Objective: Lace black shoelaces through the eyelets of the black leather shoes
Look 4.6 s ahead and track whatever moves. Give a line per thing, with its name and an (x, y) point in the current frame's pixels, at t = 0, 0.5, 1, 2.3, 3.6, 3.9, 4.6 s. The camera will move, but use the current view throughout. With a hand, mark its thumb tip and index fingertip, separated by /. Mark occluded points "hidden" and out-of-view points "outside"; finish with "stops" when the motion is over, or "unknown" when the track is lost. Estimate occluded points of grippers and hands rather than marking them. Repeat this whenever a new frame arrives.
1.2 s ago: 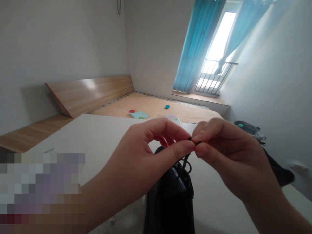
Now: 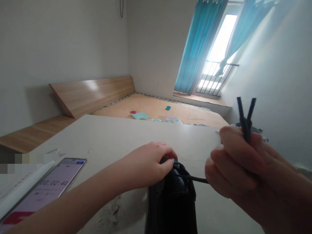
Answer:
black leather shoe: (172, 196) (173, 196) (172, 197) (170, 207) (170, 195) stops
black shoelace: (201, 179) (181, 162) (171, 162) (171, 169) (174, 162) (171, 169) (171, 169)
left hand: (172, 161)/(177, 161) (168, 164)/(168, 170) (166, 162)/(170, 170) (183, 190)/(176, 178) (146, 99)/(142, 116) (174, 147)/(165, 161) (148, 174)/(147, 186)
right hand: (245, 130)/(256, 179) (189, 155)/(187, 161) (177, 168)/(183, 185) (173, 168)/(188, 195) (196, 125)/(203, 139) (195, 179)/(204, 192) (191, 186)/(196, 200)

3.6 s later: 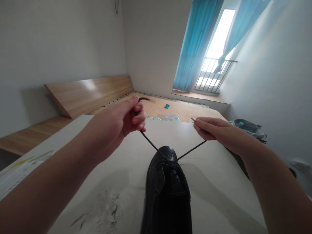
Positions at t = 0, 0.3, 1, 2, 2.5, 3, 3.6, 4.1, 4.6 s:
black leather shoe: (167, 194) (167, 194) (167, 194) (167, 200) (169, 202) (173, 202) (168, 199) stops
black shoelace: (171, 161) (167, 167) (168, 167) (172, 168) (171, 168) (173, 169) (188, 158) (187, 161) (187, 143)
left hand: (140, 97)/(136, 114) (169, 145)/(161, 160) (145, 173)/(144, 186) (162, 175)/(163, 175) (159, 180)/(160, 184) (164, 174)/(163, 186) (182, 142)/(183, 153) (188, 142)/(189, 157) (184, 142)/(197, 153)
right hand: (193, 122)/(200, 136) (192, 177)/(202, 189) (189, 184)/(194, 198) (191, 184)/(179, 177) (191, 179)/(184, 185) (188, 185)/(187, 192) (190, 136)/(188, 144) (185, 147)/(185, 142) (176, 147)/(181, 177)

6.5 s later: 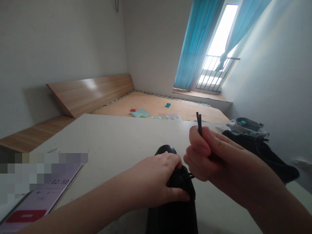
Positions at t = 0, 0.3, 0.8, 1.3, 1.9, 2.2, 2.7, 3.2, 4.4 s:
black leather shoe: (173, 205) (172, 205) (172, 206) (173, 204) (172, 204) (172, 195) stops
black shoelace: (200, 128) (195, 133) (195, 139) (193, 175) (193, 147) (183, 139) (175, 152) (175, 147) (177, 148)
left hand: (189, 201)/(184, 170) (186, 204)/(185, 178) (190, 198)/(183, 166) (190, 203)/(180, 163) (197, 174)/(188, 180) (184, 148)/(176, 163) (178, 140)/(179, 152) (185, 155)/(184, 164) (176, 163)/(175, 178)
right hand: (201, 125)/(207, 157) (195, 132)/(204, 169) (192, 137)/(203, 180) (227, 110)/(230, 148) (196, 107)/(198, 118) (190, 113)/(188, 120) (178, 156)/(190, 167) (173, 164)/(183, 169) (191, 141)/(191, 147)

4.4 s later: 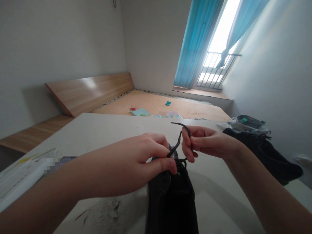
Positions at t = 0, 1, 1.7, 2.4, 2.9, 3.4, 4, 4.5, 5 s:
black shoelace: (177, 146) (178, 168) (182, 169) (183, 161) (181, 161) (180, 162) (178, 162) (181, 163) (179, 167)
left hand: (175, 162)/(175, 178) (166, 173)/(159, 183) (168, 175)/(163, 186) (187, 160)/(185, 169) (183, 158)/(183, 164) (185, 161)/(177, 163) (183, 166)/(179, 165) (182, 159)/(181, 166) (176, 167)/(179, 167)
right hand: (191, 139)/(191, 145) (186, 177)/(192, 177) (191, 176)/(198, 176) (185, 153)/(184, 165) (179, 159)/(176, 158) (179, 166)/(181, 170) (177, 164)/(185, 159) (186, 166)/(182, 168) (181, 166)/(179, 169)

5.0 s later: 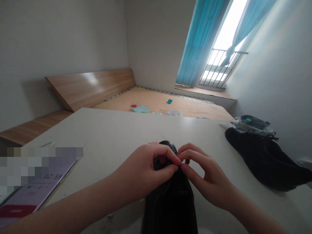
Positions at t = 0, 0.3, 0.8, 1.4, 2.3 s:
black shoelace: (179, 166) (178, 168) (183, 162) (181, 169) (184, 172)
left hand: (175, 166)/(179, 167) (173, 165)/(181, 170) (184, 183)/(188, 183) (179, 166)/(176, 170) (176, 177)/(175, 182)
right hand: (181, 165)/(179, 169) (178, 165)/(177, 172) (181, 167)/(177, 173) (179, 165)/(178, 173) (187, 165)/(190, 175)

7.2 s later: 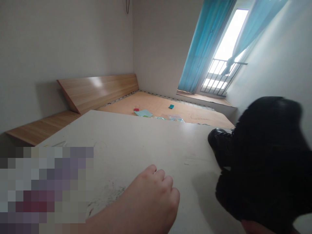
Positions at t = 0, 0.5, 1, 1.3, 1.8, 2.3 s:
black leather shoe: hidden (175, 183) (163, 182) (163, 191) (159, 194) (158, 194)
black shoelace: hidden (174, 149) (172, 155) (171, 154) (169, 158) (168, 157)
left hand: (170, 206)/(166, 204) (167, 168)/(160, 157) (162, 166)/(162, 161) (159, 165)/(158, 164) (160, 170)/(159, 172) (161, 171)/(156, 175)

